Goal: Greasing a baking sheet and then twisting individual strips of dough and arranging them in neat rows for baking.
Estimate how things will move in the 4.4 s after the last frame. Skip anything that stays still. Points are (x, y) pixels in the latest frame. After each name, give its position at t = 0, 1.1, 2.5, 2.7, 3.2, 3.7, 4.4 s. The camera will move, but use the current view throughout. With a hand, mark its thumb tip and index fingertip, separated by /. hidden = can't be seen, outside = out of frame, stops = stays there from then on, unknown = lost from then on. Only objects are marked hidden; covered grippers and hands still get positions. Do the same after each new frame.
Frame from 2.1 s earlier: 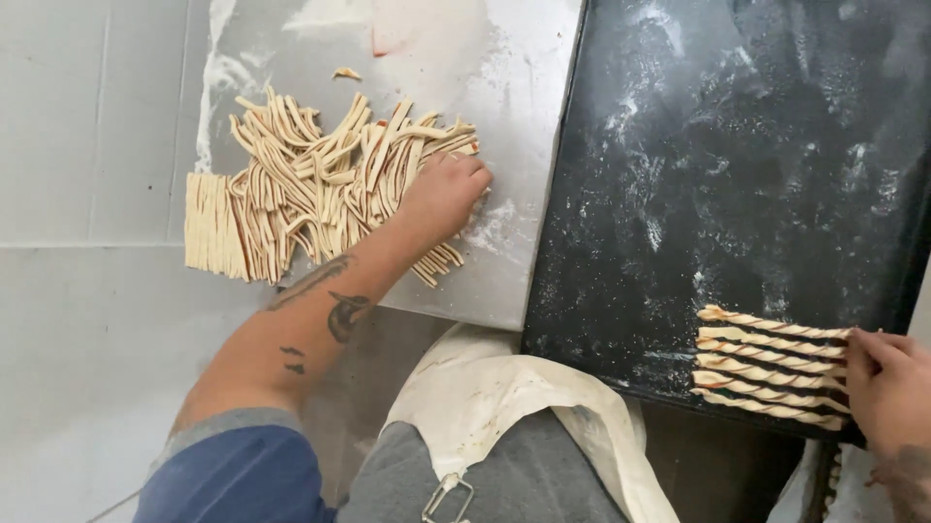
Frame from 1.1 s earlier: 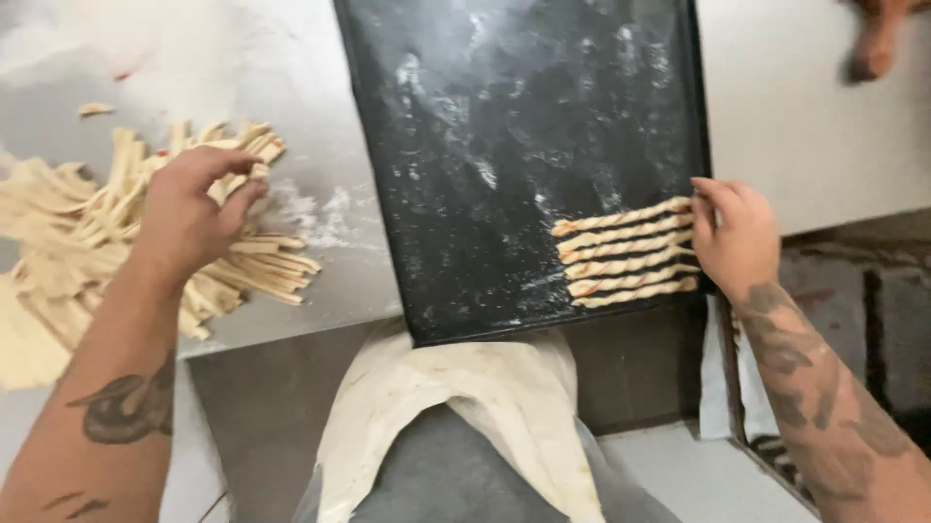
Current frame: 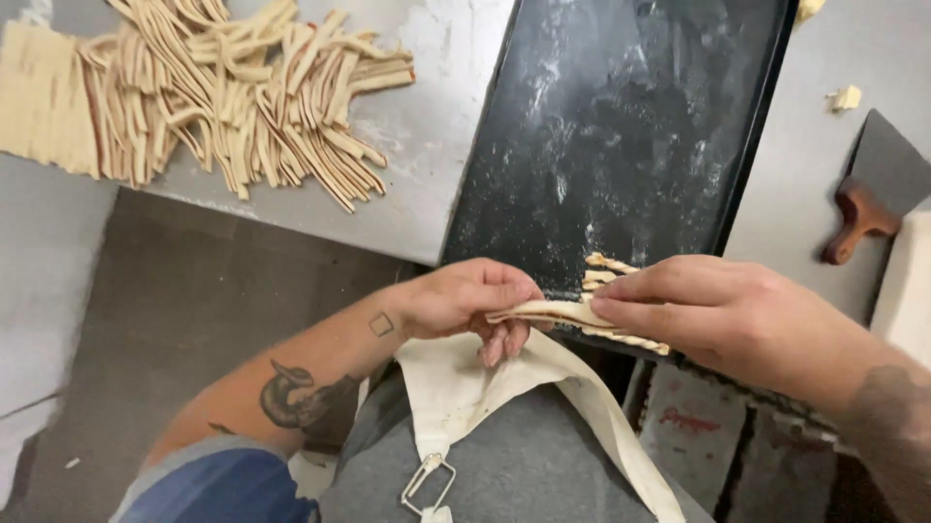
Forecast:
filled dough strip: (553, 312) (788, 347) (660, 266) stops
left hand: (533, 292)/(544, 326) (677, 350)/(685, 356) (601, 254)/(602, 257) (599, 253)/(598, 257) (593, 254)/(589, 259) (592, 256)/(593, 257) (594, 244)/(593, 247)
right hand: (642, 336)/(600, 309) (852, 409)/(895, 338) (680, 282)/(677, 277) (684, 284)/(681, 281) (686, 282)/(684, 276) stops

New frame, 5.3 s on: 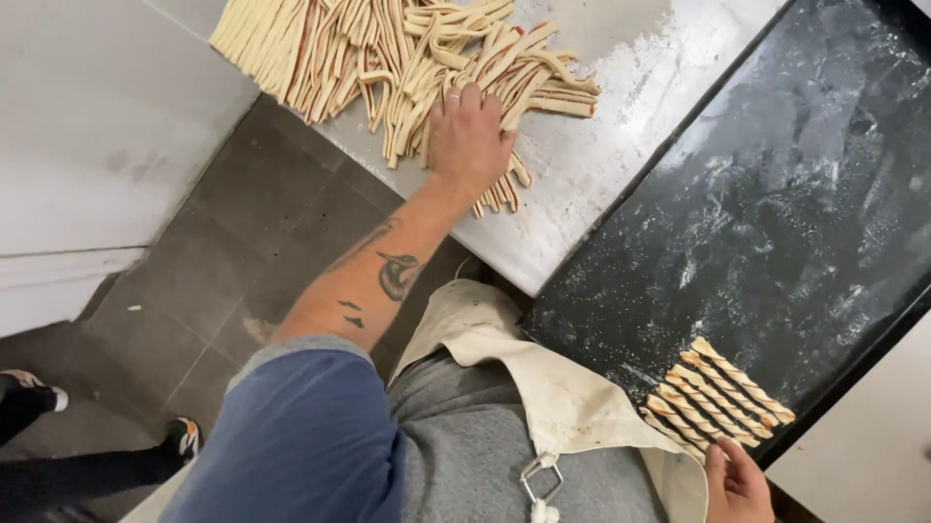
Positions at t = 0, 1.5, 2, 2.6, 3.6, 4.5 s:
filled dough strip: hidden (608, 371) (696, 404) (617, 376) (678, 422) (767, 374)
left hand: (518, 135)/(492, 115) (586, 350)/(604, 375) (621, 396)/(627, 421) (599, 388)/(599, 412) (594, 401)/(607, 413) (735, 352)/(742, 339)
right hand: (715, 447)/(722, 441) (689, 405)/(674, 379) (704, 431)/(793, 390) (591, 387)/(634, 326) (719, 427)/(772, 436) (802, 407)/(802, 401)

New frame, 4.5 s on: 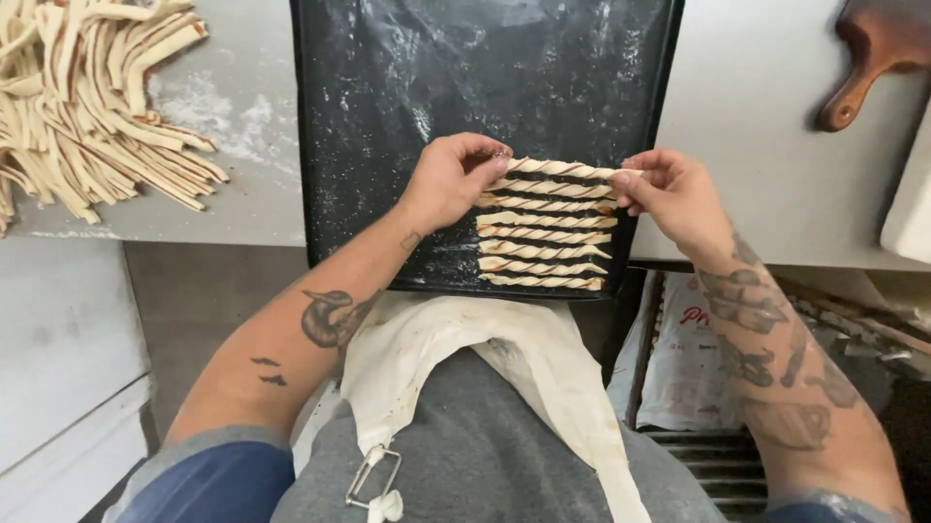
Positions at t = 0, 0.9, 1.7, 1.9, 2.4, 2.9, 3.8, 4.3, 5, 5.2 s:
filled dough strip: hidden hidden hidden hidden (160, 71) (125, 86) (127, 263) (270, 340) (433, 310) (472, 286)
left hand: (508, 172)/(509, 154) (492, 166)/(495, 165) (368, 151)/(398, 135) (233, 69)/(245, 67) (193, 67)/(165, 56) (164, 97)/(184, 85) (52, 216)/(145, 203) (319, 268)/(345, 284) (380, 279)/(411, 262) (411, 254)/(428, 242)
right hand: (619, 177)/(625, 169) (617, 176)/(617, 172) (642, 176)/(642, 158) (617, 210)/(620, 196) (520, 280)/(525, 266) (438, 268)/(439, 251) (305, 253)/(299, 228) (336, 342)/(320, 312) (528, 343)/(522, 302) (558, 307)/(561, 289)

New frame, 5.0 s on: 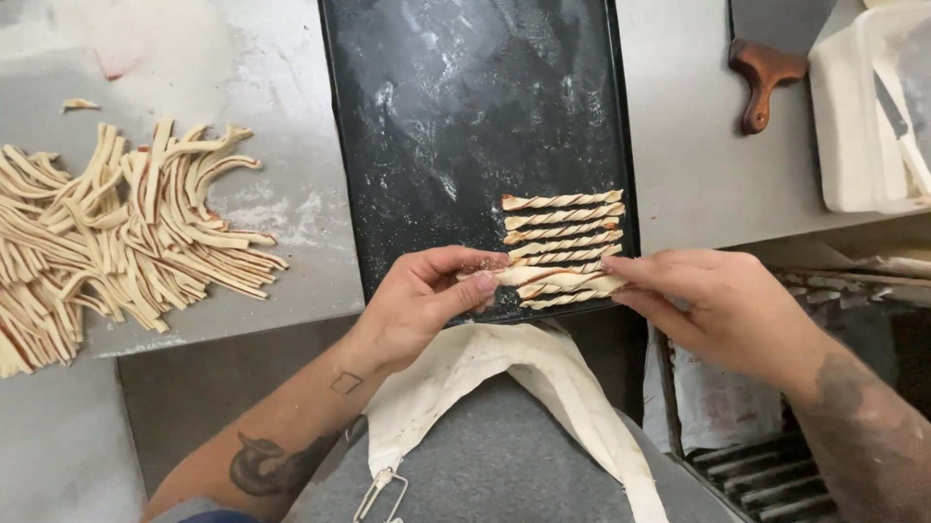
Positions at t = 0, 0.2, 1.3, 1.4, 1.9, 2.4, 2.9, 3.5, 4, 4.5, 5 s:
filled dough strip: (556, 276) (569, 261) (561, 184) stops
filled dough strip: hidden hidden hidden hidden hidden hidden hidden (211, 143) (306, 215) (370, 300) (418, 292)
left hand: (490, 279)/(506, 264) (502, 261)/(511, 251) (514, 190)/(517, 190) (511, 192)/(515, 188) (492, 190)/(508, 197) (494, 187)/(505, 184) (458, 193)/(463, 179) (223, 157)/(221, 146) (262, 199)/(258, 177) (347, 286)/(374, 291) (381, 295)/(406, 303)
right hand: (625, 298)/(611, 266) (634, 271)/(631, 256) (606, 180)/(601, 178) (605, 179)/(599, 178) (607, 179)/(601, 177) (606, 179)/(607, 178) (619, 173)/(622, 158) (545, 245)/(546, 229) (347, 264)/(342, 238) (422, 288)/(396, 250) (446, 292)/(435, 265)

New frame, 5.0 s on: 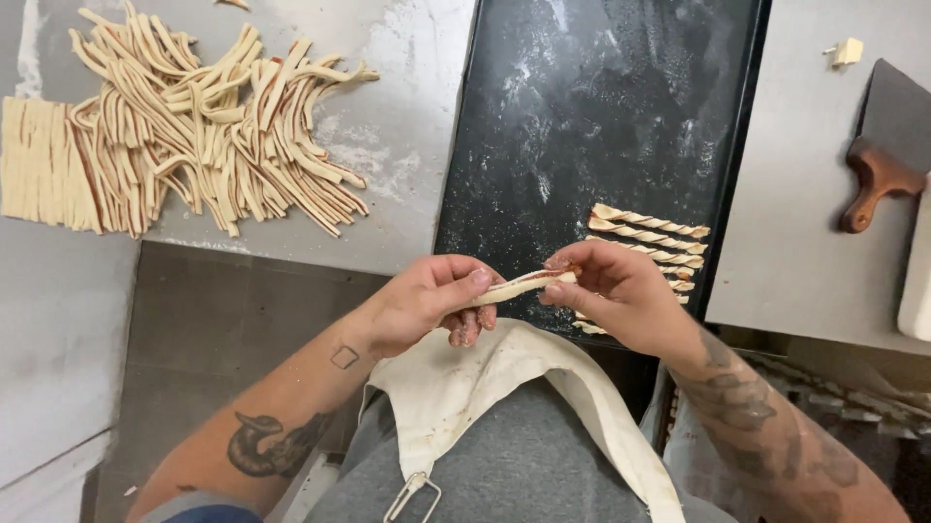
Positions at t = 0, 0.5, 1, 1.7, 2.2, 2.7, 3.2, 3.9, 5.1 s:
filled dough strip: (521, 285) (534, 292) (523, 311) (571, 326) (643, 302) (700, 301) (716, 203) (672, 198) (668, 203)
left hand: (490, 276)/(505, 291) (534, 297)/(541, 278) (538, 317)/(544, 299) (524, 308)/(537, 318) (557, 323)/(569, 300) (621, 295)/(633, 278) (646, 210)/(648, 194) (611, 206)/(613, 199) (598, 185)/(604, 198)
right hand: (547, 293)/(543, 264) (562, 297)/(557, 274) (566, 318)/(555, 288) (652, 342)/(636, 292) (690, 293)/(704, 289) (741, 331)/(743, 313) (727, 226)/(732, 210) (689, 221)/(688, 218) (688, 218)/(686, 217)

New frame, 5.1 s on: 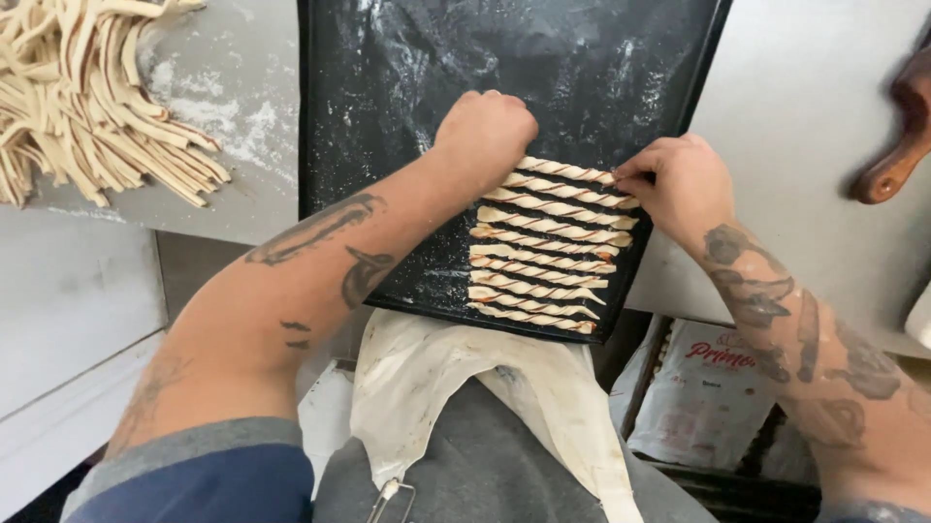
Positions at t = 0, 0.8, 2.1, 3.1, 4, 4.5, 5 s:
filled dough strip: hidden hidden outside (245, 375) (489, 352) (570, 177) (564, 141)
left hand: (495, 137)/(504, 155) (268, 164)/(285, 167) outside (241, 353)/(270, 367) (415, 357)/(424, 344) (505, 182)/(504, 164) (504, 122)/(507, 126)
right hand: (619, 179)/(618, 177) (651, 182)/(663, 154) (62, 190)/(57, 170) (211, 486)/(185, 387) (556, 358)/(591, 304) (632, 197)/(650, 168) (621, 153)/(621, 147)

